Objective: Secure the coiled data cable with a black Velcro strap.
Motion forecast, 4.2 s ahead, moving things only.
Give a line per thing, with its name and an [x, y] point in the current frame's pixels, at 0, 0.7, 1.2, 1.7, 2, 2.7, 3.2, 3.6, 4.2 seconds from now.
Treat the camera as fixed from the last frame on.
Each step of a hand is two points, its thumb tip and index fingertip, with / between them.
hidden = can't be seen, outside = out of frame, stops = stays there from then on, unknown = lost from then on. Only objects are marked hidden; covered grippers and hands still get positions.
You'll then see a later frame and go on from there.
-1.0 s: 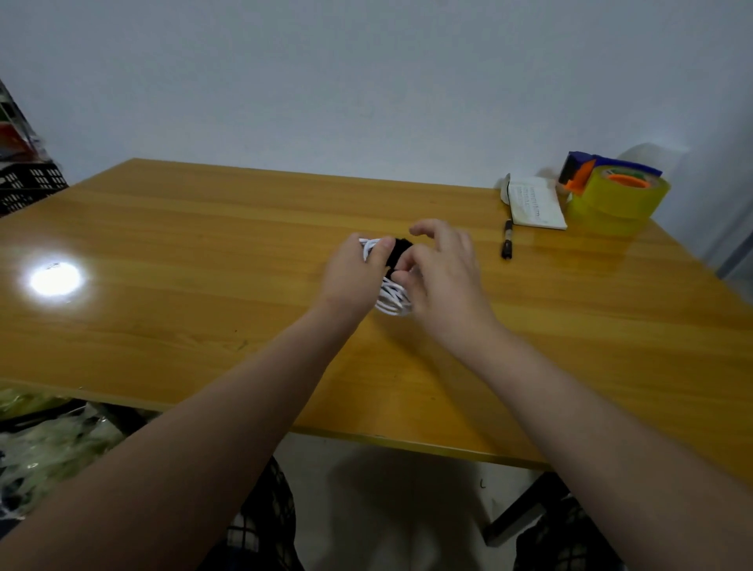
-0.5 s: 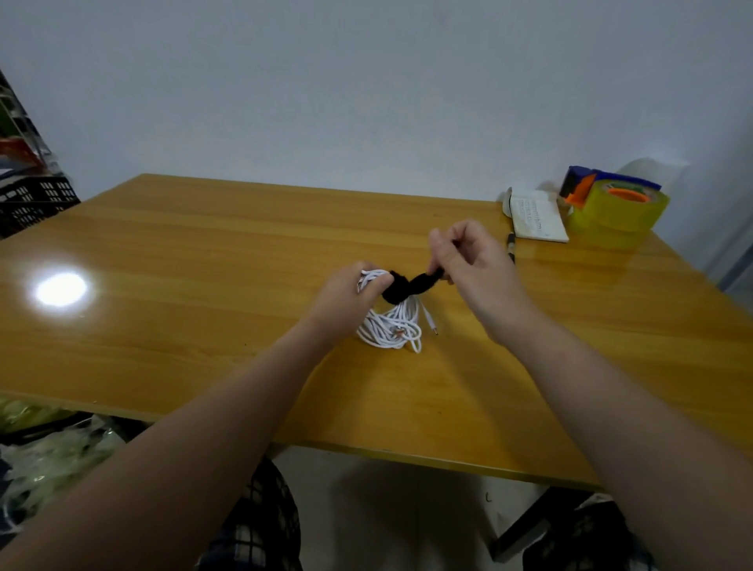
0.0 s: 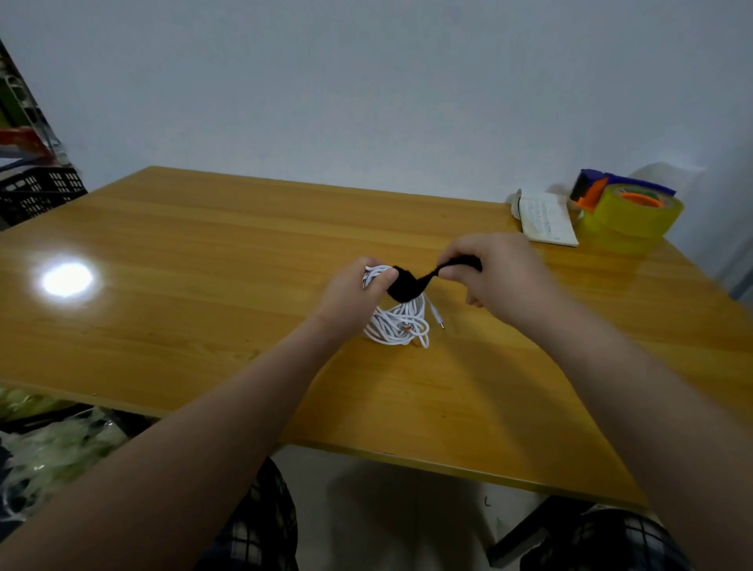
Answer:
coiled white data cable: [395, 312] [444, 339] [423, 319] [417, 334] [415, 345] [422, 320] [419, 319] [393, 323] [358, 267]
black Velcro strap: [416, 281] [465, 281] [438, 268] [428, 288] [427, 305] [430, 282] [427, 284] [389, 294] [368, 254]
left hand: [391, 265]/[384, 262] [460, 288]/[456, 293] [436, 262]/[432, 273] [412, 264]/[404, 274] [421, 285]/[408, 288] [415, 267]/[407, 274] [407, 251]/[403, 272] [386, 258]/[384, 266] [356, 243]/[351, 245]
right hand: [440, 263]/[436, 264] [473, 239]/[501, 213] [420, 261]/[411, 251] [402, 275]/[411, 304] [414, 324]/[413, 310] [419, 305]/[413, 265] [411, 298]/[409, 248] [388, 248]/[391, 284] [377, 251]/[376, 257]

